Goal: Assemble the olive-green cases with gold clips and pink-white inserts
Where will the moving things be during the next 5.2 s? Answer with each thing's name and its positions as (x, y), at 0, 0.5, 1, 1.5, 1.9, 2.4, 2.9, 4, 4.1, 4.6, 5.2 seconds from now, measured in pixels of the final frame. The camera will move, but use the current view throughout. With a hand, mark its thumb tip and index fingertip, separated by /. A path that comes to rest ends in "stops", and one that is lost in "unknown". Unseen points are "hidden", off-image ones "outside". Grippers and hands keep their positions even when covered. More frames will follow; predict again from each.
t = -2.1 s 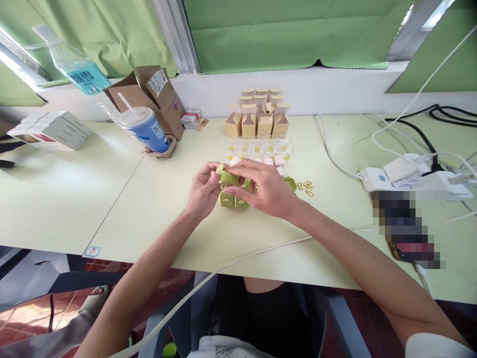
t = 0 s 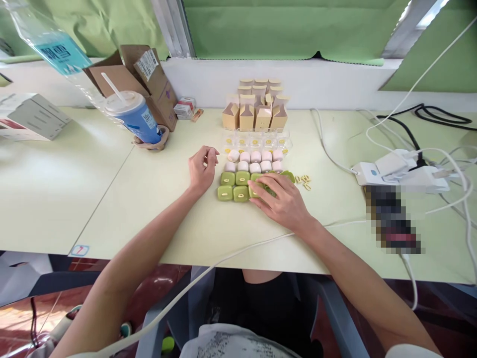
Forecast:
olive-green case: (272, 193) (272, 193) (272, 193) (275, 194) (277, 194) (259, 185) (261, 195) (260, 190) (263, 189) (270, 186) (269, 188)
gold clip: hidden hidden hidden (307, 164) (294, 175) (275, 189) (270, 192) (265, 185) (267, 184) (272, 185) (280, 185)
left hand: (215, 146)/(216, 157) (218, 148)/(218, 158) (214, 146)/(217, 156) (275, 200)/(273, 204) (271, 207)/(273, 206) (268, 196)/(265, 171) (276, 214)/(274, 181) (267, 198)/(260, 184) (270, 207)/(263, 181) (272, 208)/(277, 181) (267, 198)/(275, 176)
right hand: (251, 197)/(246, 185) (246, 205)/(245, 193) (306, 187)/(311, 176) (303, 170)/(301, 165) (288, 181)/(291, 174) (273, 190)/(272, 188) (269, 194)/(265, 198) (272, 198)/(264, 191) (277, 193)/(268, 189) (268, 193)/(268, 199) (281, 189)/(280, 185)

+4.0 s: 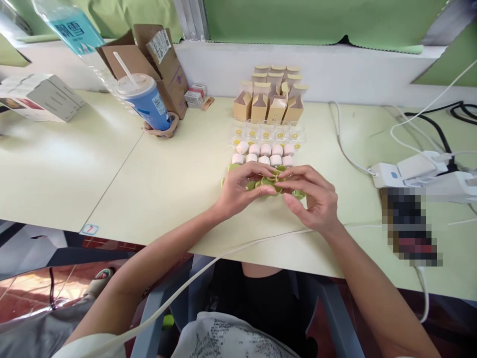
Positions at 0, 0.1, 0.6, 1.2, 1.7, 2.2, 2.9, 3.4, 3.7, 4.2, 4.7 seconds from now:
olive-green case: (269, 184) (272, 183) (278, 180) (278, 183) stops
gold clip: (275, 179) (282, 178) (293, 179) (314, 180) hidden hidden hidden hidden hidden hidden hidden
left hand: (277, 193)/(270, 178) (279, 202)/(273, 174) (280, 203)/(289, 175) (276, 193)/(286, 170) (277, 194)/(286, 169) (280, 201)/(292, 175) (277, 199)/(278, 173) (276, 197)/(273, 174) (276, 197)/(274, 176) (276, 187)/(274, 183) (277, 184)/(261, 170)
right hand: (281, 193)/(274, 185) (287, 188)/(278, 183) (278, 188)/(276, 194) (293, 184)/(292, 179) (294, 184)/(280, 186) (284, 190)/(278, 195) (285, 188)/(279, 181) (279, 192)/(274, 181) (279, 194)/(271, 187) (275, 194)/(273, 191) (270, 194)/(269, 168)

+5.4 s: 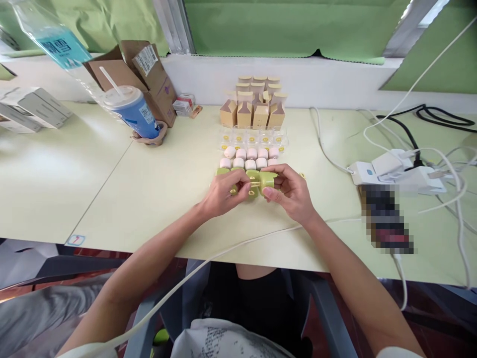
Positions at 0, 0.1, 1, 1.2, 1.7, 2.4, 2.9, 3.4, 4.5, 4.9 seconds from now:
olive-green case: (268, 181) (268, 181) (306, 151) (291, 155) (267, 177) stops
olive-green case: hidden hidden (272, 173) (266, 153) (246, 133) (242, 142) (246, 137) (250, 147) (247, 148) (255, 136)
gold clip: (255, 184) (255, 184) (318, 147) (302, 157) (266, 178) stops
gold clip: hidden hidden hidden hidden hidden (300, 176) (277, 124) (248, 131) hidden hidden
left hand: (249, 183)/(245, 190) (250, 183)/(246, 190) (263, 171)/(264, 176) (256, 156)/(254, 161) (239, 139)/(233, 143) (241, 150)/(243, 149) (243, 151)/(259, 127) (253, 156)/(268, 135) (259, 170)/(265, 131) (263, 127)/(255, 117)
right hand: (260, 192)/(263, 174) (260, 193)/(264, 174) (302, 156)/(318, 145) (289, 164)/(295, 147) (270, 182)/(260, 173) (301, 178)/(298, 175) (275, 133)/(279, 124) (257, 134)/(248, 134) (251, 148)/(247, 159) (265, 137)/(252, 134)

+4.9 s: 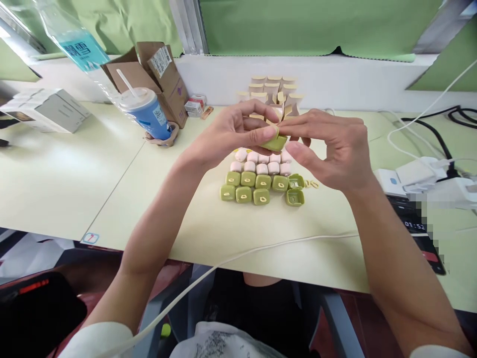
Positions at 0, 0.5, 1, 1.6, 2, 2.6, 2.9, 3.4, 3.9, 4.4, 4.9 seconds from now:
olive-green case: (274, 142) (275, 143) (274, 145) (279, 127) (305, 113) (297, 126) (292, 133) (306, 129) (319, 124) (315, 136) (309, 140)
gold clip: hidden hidden (272, 158) (280, 136) (287, 115) (282, 119) (280, 127) (294, 127) (302, 126) (295, 130) (296, 135)
left hand: (284, 133)/(273, 121) (289, 127)/(273, 134) (289, 136)/(274, 136) (283, 110)/(275, 115) (295, 109)/(272, 115) (298, 111)/(270, 134) (301, 126)/(272, 147) (293, 102)/(277, 151) (296, 111)/(274, 154) (296, 128)/(269, 153) (289, 135)/(272, 149)
right hand: (284, 144)/(272, 141) (278, 155)/(274, 151) (271, 157)/(271, 146) (273, 148)/(275, 136) (279, 140)/(294, 86) (294, 125)/(283, 114) (293, 126)/(281, 118) (307, 103)/(291, 120) (320, 96)/(305, 113) (302, 141)/(310, 123) (294, 163)/(304, 126)

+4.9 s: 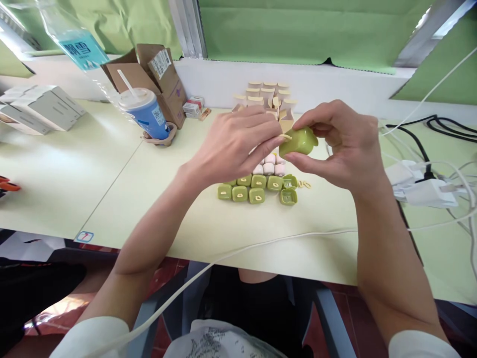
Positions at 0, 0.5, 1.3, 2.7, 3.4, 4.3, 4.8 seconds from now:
olive-green case: (298, 142) (277, 159) hidden (270, 193) stops
olive-green case: (288, 197) (288, 197) hidden (313, 203) (269, 141) (268, 144) (267, 147)
gold clip: (286, 137) (280, 156) hidden hidden (272, 196) stops
left hand: (281, 137)/(267, 150) (286, 128)/(262, 148) (283, 147)/(269, 156) (304, 203)/(312, 207) (274, 152)/(283, 129) (272, 160)/(281, 133) (288, 165)/(280, 131)
right hand: (286, 163)/(295, 129) (273, 169)/(269, 161) (278, 194)/(264, 180) (313, 155)/(313, 156) (282, 142)/(275, 145) (267, 149)/(268, 145) (267, 147)/(265, 147)

